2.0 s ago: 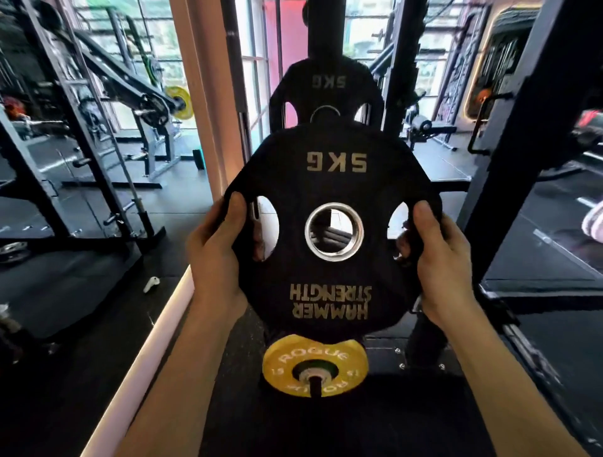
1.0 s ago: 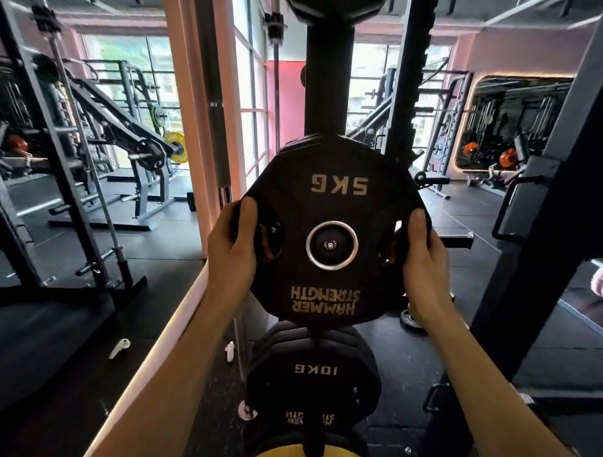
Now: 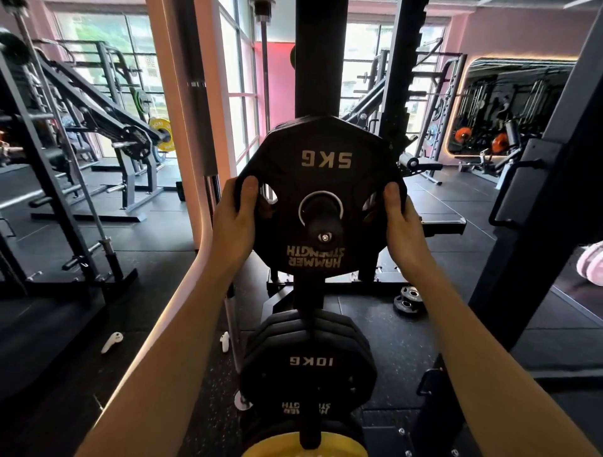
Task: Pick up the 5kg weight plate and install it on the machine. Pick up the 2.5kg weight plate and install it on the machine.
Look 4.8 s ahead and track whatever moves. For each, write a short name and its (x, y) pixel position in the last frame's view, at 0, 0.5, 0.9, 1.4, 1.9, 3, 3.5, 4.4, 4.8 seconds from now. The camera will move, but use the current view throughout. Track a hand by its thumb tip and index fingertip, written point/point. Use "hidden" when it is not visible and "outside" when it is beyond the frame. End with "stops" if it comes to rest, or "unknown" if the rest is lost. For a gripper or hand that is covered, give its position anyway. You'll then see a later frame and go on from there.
left hand: (250, 178)/(258, 180) (247, 318)/(242, 327) outside outside unknown
right hand: (390, 182)/(373, 191) (365, 318)/(371, 337) outside outside unknown

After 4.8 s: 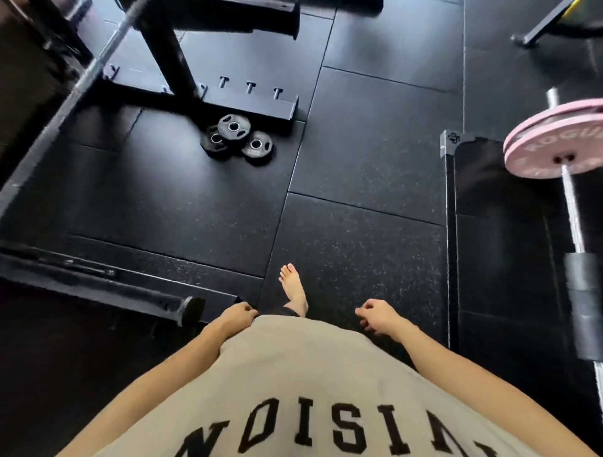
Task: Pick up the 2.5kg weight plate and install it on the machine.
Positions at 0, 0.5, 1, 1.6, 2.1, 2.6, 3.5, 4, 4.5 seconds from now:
black 2.5kg weight plate: (234, 126) (234, 126) (234, 126) (234, 126) (234, 126) (235, 129) (191, 12) outside outside
left hand: (256, 313)/(253, 315) (243, 193)/(241, 200) (225, 122)/(225, 130) (202, 103)/(202, 111) (221, 121)/(217, 124) (224, 123)/(219, 124) (171, 17)/(173, 21) outside outside
right hand: (357, 309)/(359, 316) (326, 171)/(329, 176) (299, 82)/(302, 87) (251, 92)/(252, 94) (245, 131)/(246, 134) (246, 132)/(248, 137) (208, 2)/(212, 9) outside outside

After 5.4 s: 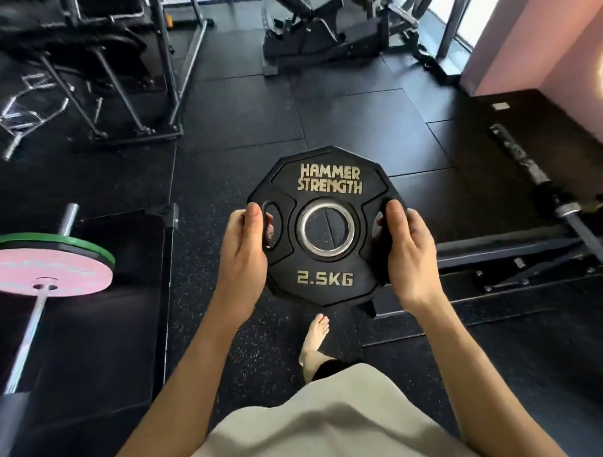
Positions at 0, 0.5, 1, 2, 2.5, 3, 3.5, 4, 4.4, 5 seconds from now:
black 2.5kg weight plate: (326, 228) (283, 85) (309, 0) outside outside outside outside outside outside outside
left hand: (252, 204)/(273, 227) (235, 71)/(251, 86) outside/(289, 10) outside outside outside outside outside outside outside
right hand: (392, 202)/(380, 226) (325, 68)/(320, 89) (344, 1)/(337, 19) outside outside outside outside outside outside outside

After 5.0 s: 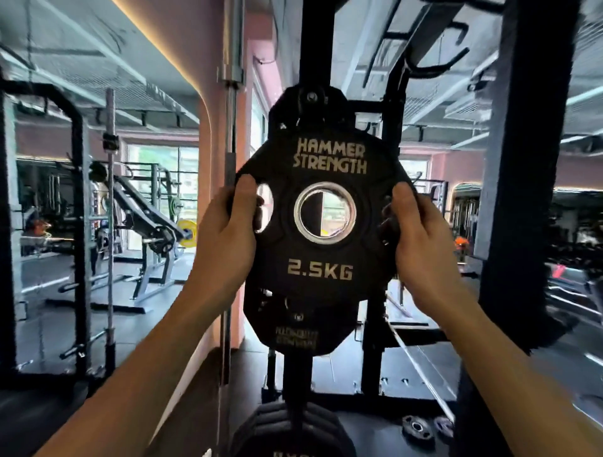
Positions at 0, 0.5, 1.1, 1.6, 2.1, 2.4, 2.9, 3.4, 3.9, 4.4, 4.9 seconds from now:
black 2.5kg weight plate: (324, 213) (314, 98) (311, 112) (310, 124) (310, 124) (310, 124) hidden hidden hidden hidden hidden
left hand: (247, 177)/(263, 205) (256, 63)/(269, 95) (266, 82)/(277, 102) (274, 101)/(280, 115) (277, 135)/(273, 144) (279, 201)/(275, 209) (248, 422)/(245, 437) outside unknown
right hand: (402, 187)/(385, 210) (375, 69)/(360, 96) (356, 89)/(347, 108) (348, 106)/(340, 126) (344, 144)/(343, 163) (344, 196)/(345, 213) (347, 407)/(352, 439) outside unknown

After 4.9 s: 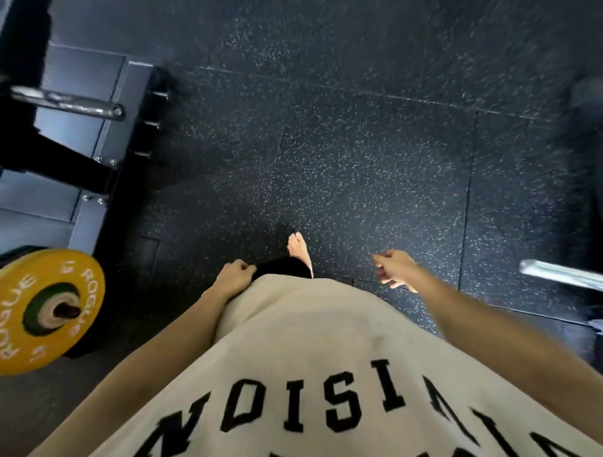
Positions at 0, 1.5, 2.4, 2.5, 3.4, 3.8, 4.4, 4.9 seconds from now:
left hand: (255, 261)/(250, 264) outside outside outside outside outside outside outside
right hand: (375, 255)/(377, 265) outside outside outside outside outside outside outside

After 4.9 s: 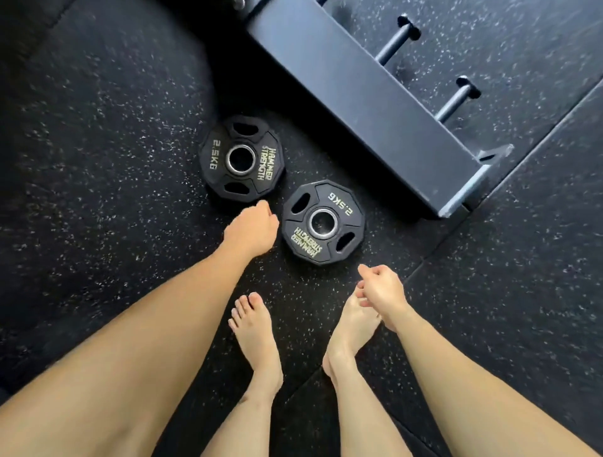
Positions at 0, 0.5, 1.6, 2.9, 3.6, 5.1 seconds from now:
left hand: (272, 214)/(265, 216) (296, 202)/(292, 190) unknown
right hand: (362, 267)/(360, 277) (344, 242)/(356, 249) unknown

